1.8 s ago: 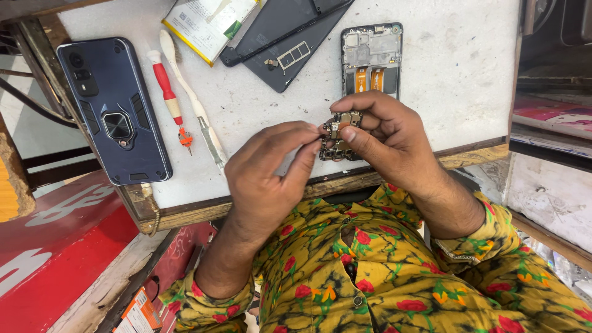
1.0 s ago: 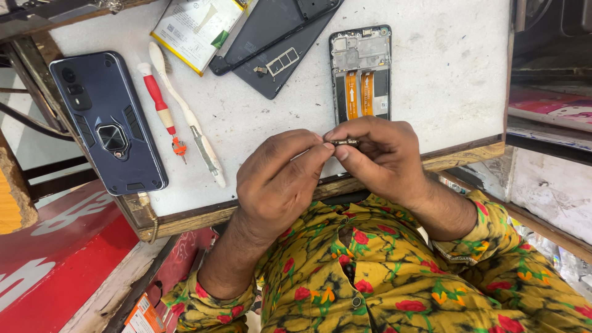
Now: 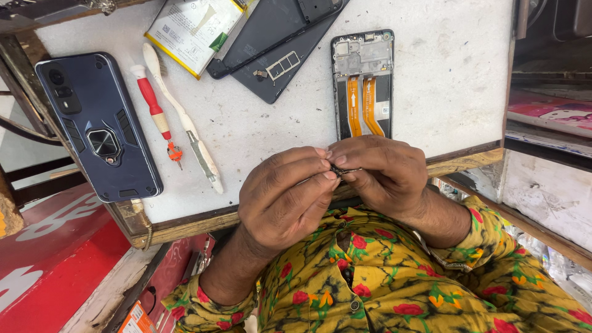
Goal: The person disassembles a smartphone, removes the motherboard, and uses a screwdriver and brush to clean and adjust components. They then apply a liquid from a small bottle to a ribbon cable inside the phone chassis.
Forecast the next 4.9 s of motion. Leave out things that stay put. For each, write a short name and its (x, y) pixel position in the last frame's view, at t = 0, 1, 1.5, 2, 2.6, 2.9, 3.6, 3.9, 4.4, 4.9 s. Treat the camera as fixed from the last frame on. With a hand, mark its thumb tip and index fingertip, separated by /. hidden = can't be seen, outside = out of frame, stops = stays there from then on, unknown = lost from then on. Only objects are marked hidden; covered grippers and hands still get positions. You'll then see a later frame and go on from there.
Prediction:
phone motherboard: (344, 170) (351, 173) (355, 165) (346, 155) (351, 148) (346, 145) (343, 145) (343, 145) (342, 143) (338, 145)
left hand: (339, 175)/(329, 173) (348, 182)/(335, 175) (340, 171)/(333, 159) (331, 159)/(325, 149) (336, 160)/(331, 144) (327, 149)/(325, 136) (324, 146)/(322, 133) (327, 145)/(325, 132) (327, 148)/(324, 137) (318, 142)/(312, 125)
right hand: (341, 171)/(342, 157) (348, 175)/(347, 162) (348, 165)/(350, 153) (345, 157)/(346, 148) (349, 151)/(350, 144) (347, 144)/(340, 132) (343, 140)/(333, 128) (344, 138)/(334, 127) (342, 138)/(334, 131) (353, 128)/(337, 101)

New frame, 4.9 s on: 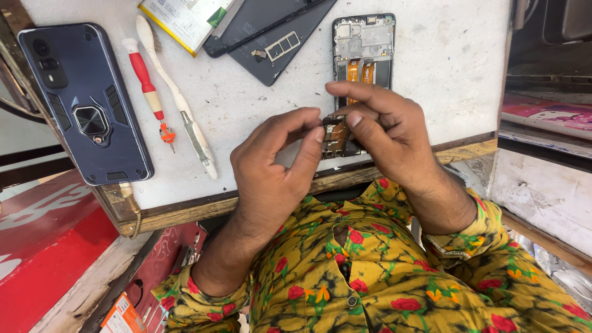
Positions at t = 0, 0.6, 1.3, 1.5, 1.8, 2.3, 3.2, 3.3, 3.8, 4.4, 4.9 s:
phone motherboard: (337, 135) (329, 128) (283, 130) (287, 134) (301, 130) (310, 99) (326, 78) stops
small camera module: (262, 55) (262, 55) (262, 55) (262, 55) (262, 55) (262, 55) (270, 63) (271, 64) (288, 80) (287, 84) (288, 87)
left hand: (317, 131)/(310, 112) (307, 143)/(305, 121) (255, 139)/(252, 124) (257, 142)/(256, 128) (271, 136)/(268, 121) (247, 85)/(243, 59) (256, 59)/(254, 43) (266, 68)/(266, 49) (280, 89)/(282, 70) (284, 92)/(284, 71) (285, 94)/(285, 80)
right hand: (352, 118)/(336, 89) (355, 113)/(347, 78) outside unknown

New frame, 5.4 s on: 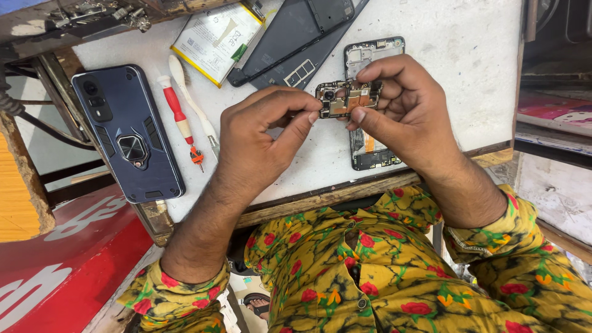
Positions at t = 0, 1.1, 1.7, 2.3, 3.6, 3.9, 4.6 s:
phone motherboard: (347, 98) (363, 112) (358, 116) (360, 116) (351, 102) stops
left hand: (313, 114)/(314, 101) (333, 125)/(331, 110) (332, 127)/(325, 126) (331, 128)/(328, 125) (268, 82)/(260, 69) (277, 87)/(267, 71) (290, 90)/(281, 80)
right hand: (358, 110)/(363, 77) (349, 121)/(361, 85) (351, 120)/(357, 82) (348, 126)/(357, 84) (365, 93)/(348, 73) (364, 92)/(345, 81) (374, 89)/(353, 61)

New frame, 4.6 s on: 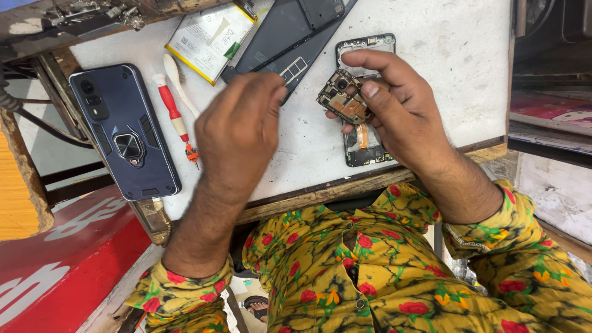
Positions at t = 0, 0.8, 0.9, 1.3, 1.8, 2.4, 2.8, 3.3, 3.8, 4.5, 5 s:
phone motherboard: (346, 98) (339, 98) (338, 99) (349, 103) (356, 106) (355, 112) (358, 114) (364, 113) (361, 116) (352, 105) (346, 104)
left hand: (285, 88)/(276, 78) (318, 106)/(311, 92) (317, 106)/(312, 92) (327, 115)/(322, 104) (340, 126)/(329, 103) (333, 122)/(328, 105) (336, 126)/(329, 109) (343, 134)/(335, 116) (333, 126)/(327, 115) (325, 115)/(325, 104) (318, 111)/(319, 101)
right hand: (368, 87)/(347, 59) (360, 102)/(346, 62) (357, 103)/(345, 61) (345, 116)/(349, 77) (352, 114)/(363, 86) (351, 120)/(364, 97) (351, 122)/(364, 93) (356, 128)/(355, 109) (346, 128)/(348, 114) (346, 121)/(342, 71) (339, 119)/(338, 65)

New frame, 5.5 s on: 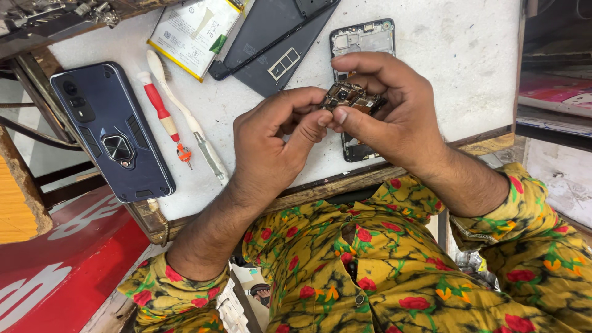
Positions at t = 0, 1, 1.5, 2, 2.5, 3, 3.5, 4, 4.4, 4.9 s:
phone motherboard: (352, 100) (357, 102) (352, 108) (352, 104) (349, 112) (355, 112) (354, 108) (310, 127) (320, 124) (320, 124)
left hand: (325, 115)/(321, 94) (333, 123)/(327, 95) (326, 121)/(323, 102) (327, 122)/(324, 101) (320, 122)/(318, 107) (325, 126)/(324, 115) (329, 130)/(324, 100) (310, 147)/(292, 115) (258, 153)/(251, 148) (188, 140)/(171, 135)
right hand: (341, 111)/(341, 61) (346, 112)/(352, 81) (345, 116)/(345, 96) (346, 112)/(344, 89) (340, 120)/(338, 103) (342, 123)/(344, 103) (341, 120)/(340, 80) (331, 144)/(316, 125) (336, 176)/(320, 152) (331, 177)/(314, 153)

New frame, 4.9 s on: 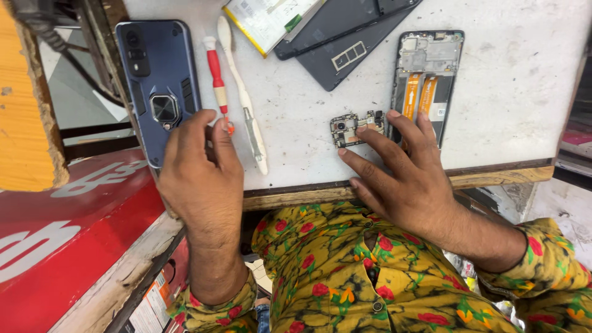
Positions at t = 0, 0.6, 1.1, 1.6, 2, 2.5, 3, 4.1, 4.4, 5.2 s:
red precision screwdriver: (219, 87) (265, 149) (306, 168) (306, 162) (309, 160) (309, 158) (297, 156) (310, 156) (309, 156) (319, 164)
left hand: (227, 122)/(212, 113) (288, 148)/(277, 131) (324, 162)/(317, 154) (324, 158)/(317, 148) (327, 156)/(319, 146) (327, 155)/(319, 145) (318, 151)/(308, 142) (328, 153)/(320, 143) (326, 153)/(318, 143) (331, 155)/(328, 141)

